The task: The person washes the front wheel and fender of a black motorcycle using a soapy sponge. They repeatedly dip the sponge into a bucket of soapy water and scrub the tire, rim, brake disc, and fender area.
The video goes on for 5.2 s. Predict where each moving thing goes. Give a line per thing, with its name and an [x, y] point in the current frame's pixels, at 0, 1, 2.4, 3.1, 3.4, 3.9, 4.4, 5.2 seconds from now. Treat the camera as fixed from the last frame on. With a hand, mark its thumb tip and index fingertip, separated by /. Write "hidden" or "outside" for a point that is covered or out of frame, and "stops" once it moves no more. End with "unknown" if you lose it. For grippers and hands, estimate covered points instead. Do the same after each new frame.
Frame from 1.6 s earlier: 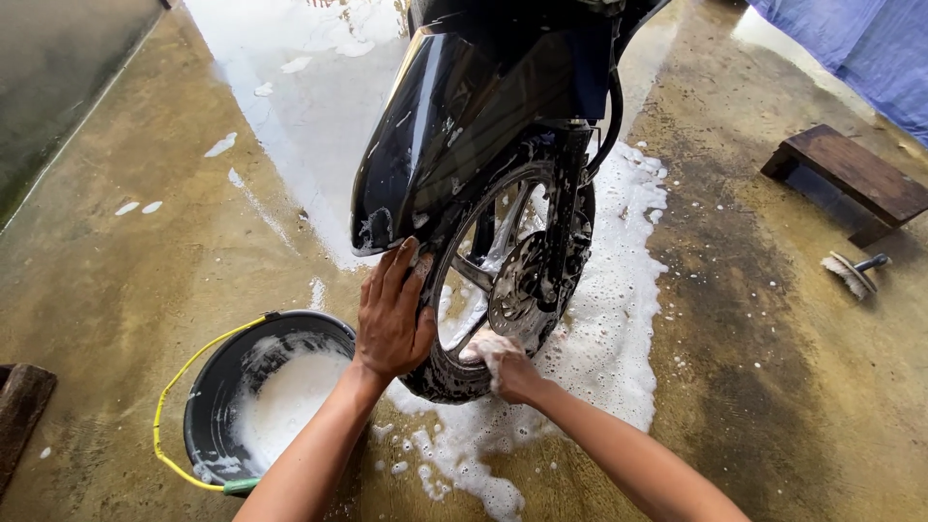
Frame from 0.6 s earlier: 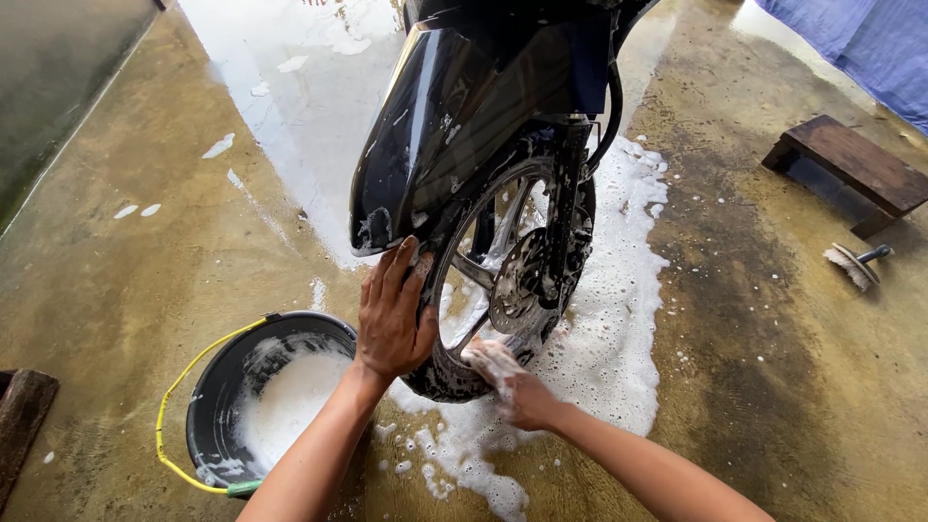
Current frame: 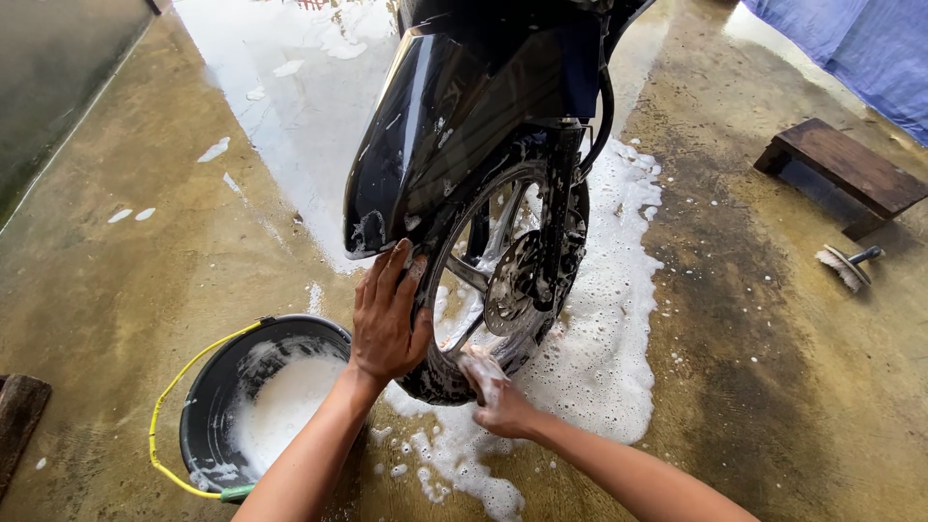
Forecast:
soapy sponge: [477, 364] [503, 343] [499, 344] [498, 345] [481, 363] [483, 362] [501, 346] [486, 350]
right hand: [477, 406]/[473, 369] [508, 356]/[501, 363] [504, 362]/[500, 355] [489, 367]/[489, 361] [477, 384]/[470, 350] [468, 387]/[474, 370] [498, 376]/[495, 355] [490, 381]/[489, 363]

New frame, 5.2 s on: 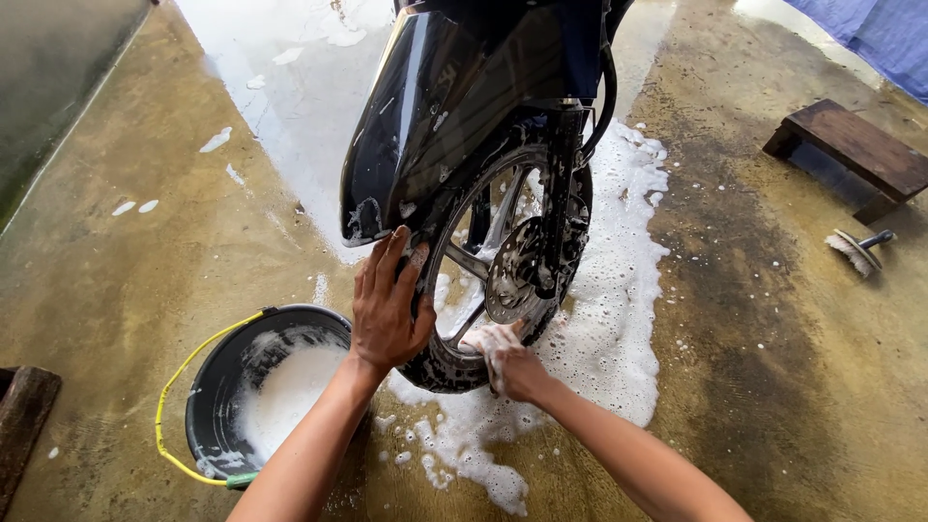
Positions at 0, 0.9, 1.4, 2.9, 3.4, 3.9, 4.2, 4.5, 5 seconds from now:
soapy sponge: [490, 338] [482, 348] [493, 340] [486, 344] [509, 331] [521, 332] [509, 334] [491, 346] [484, 342]
right hand: [493, 369]/[493, 351] [493, 387]/[469, 341] [497, 387]/[486, 333] [491, 360]/[481, 350] [506, 341]/[499, 329] [518, 333]/[519, 334] [513, 357]/[501, 336] [520, 381]/[492, 341] [492, 351]/[485, 342]

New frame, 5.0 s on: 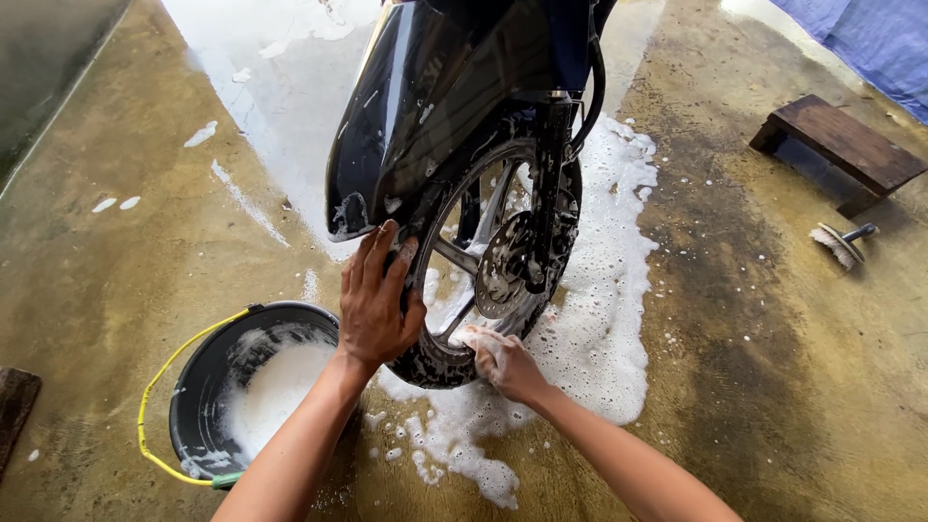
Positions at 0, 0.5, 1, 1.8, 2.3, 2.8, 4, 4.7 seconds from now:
soapy sponge: [474, 341] [501, 334] [485, 341] [493, 332] [472, 351] [468, 351] [494, 332] [496, 331]
right hand: [482, 350]/[475, 341] [496, 344]/[494, 330] [478, 356]/[482, 335] [489, 348]/[490, 338] [457, 357]/[454, 363] [455, 357]/[453, 361] [492, 364]/[496, 347] [491, 359]/[491, 333]

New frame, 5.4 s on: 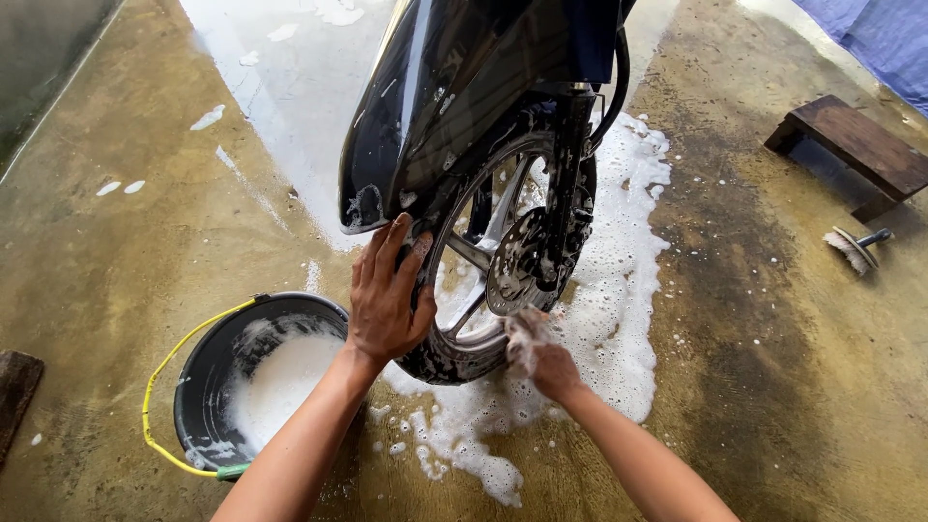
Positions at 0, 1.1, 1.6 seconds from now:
right hand: [521, 343]/[514, 332] [520, 325]/[514, 306] [525, 328]/[515, 309]

